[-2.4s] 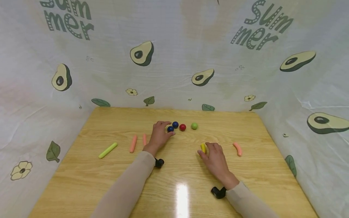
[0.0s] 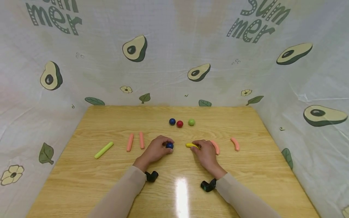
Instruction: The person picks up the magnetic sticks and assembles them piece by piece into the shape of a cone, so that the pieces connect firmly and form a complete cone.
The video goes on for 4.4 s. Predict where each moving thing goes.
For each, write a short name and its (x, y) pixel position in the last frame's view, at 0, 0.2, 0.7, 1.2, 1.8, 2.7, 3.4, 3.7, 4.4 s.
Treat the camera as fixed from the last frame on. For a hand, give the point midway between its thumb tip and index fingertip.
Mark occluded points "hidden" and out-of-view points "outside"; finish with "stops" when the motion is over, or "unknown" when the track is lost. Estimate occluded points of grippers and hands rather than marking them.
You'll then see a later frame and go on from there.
yellow curved magnetic stick: (193, 145) (192, 146) (190, 145) (186, 144) (183, 144) (180, 144) (180, 150) (179, 155) (178, 156)
left hand: (174, 148) (172, 147) (171, 147) (172, 146) (172, 147) (174, 146) (172, 145) (172, 146) (178, 163)
right hand: (193, 146) (194, 148) (192, 147) (187, 146) (185, 146) (182, 147) (181, 149) (180, 151) (175, 143)

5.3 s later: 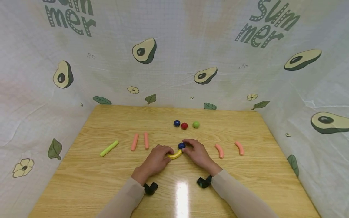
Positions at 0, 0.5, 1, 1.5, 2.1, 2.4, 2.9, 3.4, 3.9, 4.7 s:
blue magnetic ball: (182, 146) (182, 148) (182, 151) (181, 151) stops
pink curved magnetic stick: (220, 151) (220, 151) (220, 151) (220, 151) (220, 151) (220, 151) (220, 151) (220, 150) (220, 150) (212, 151)
left hand: (173, 159) (171, 156) (173, 156) (172, 156) (175, 157) (178, 155) stops
right hand: (183, 146) (182, 150) (182, 153) (181, 154) (181, 155) (181, 156) (181, 156) (208, 147) (224, 152) (212, 152)

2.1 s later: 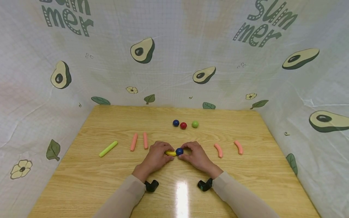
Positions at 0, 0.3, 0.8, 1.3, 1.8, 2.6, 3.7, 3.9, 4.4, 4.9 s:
pink curved magnetic stick: (219, 150) (219, 150) (219, 150) (219, 150) (219, 150) (211, 151) (211, 149) (211, 149) (208, 148) (196, 147)
right hand: (180, 155) (180, 156) (180, 155) (207, 147) (223, 152) (211, 151) (210, 151) (210, 150) (206, 150) (195, 149)

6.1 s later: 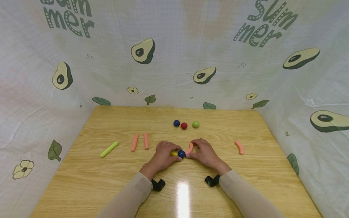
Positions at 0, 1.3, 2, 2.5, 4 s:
left hand: (182, 156) (183, 155) (183, 156) (174, 156) (179, 157)
right hand: (189, 151) (189, 149) (188, 148) (188, 148) (192, 144)

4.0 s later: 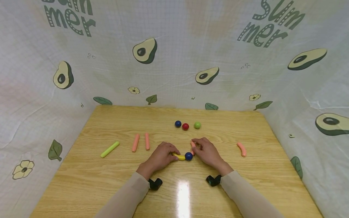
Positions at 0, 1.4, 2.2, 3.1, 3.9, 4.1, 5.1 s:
blue magnetic ball: (189, 156) (182, 157) (178, 155) stops
pink curved magnetic stick: (193, 147) (191, 152) (187, 152) stops
green magnetic ball: (197, 125) (197, 125) (197, 125) (198, 125) (196, 129) (193, 133) (190, 142)
right hand: (194, 145) (191, 150) (200, 136) (199, 124) (197, 130) (195, 134) (191, 143)

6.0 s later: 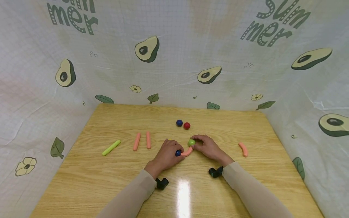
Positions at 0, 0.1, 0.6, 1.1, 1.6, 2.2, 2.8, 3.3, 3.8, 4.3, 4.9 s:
yellow curved magnetic stick: hidden hidden hidden (170, 140) (171, 140) (172, 139) (174, 138) (176, 139) stops
green magnetic ball: (191, 143) (191, 143) (192, 143) (192, 144) (193, 145) (193, 145) (194, 149) (195, 151) stops
right hand: (192, 143) (192, 143) (192, 144) (192, 145) (193, 145) (193, 146) (194, 150) (196, 153) (198, 153) (199, 153) (211, 148)

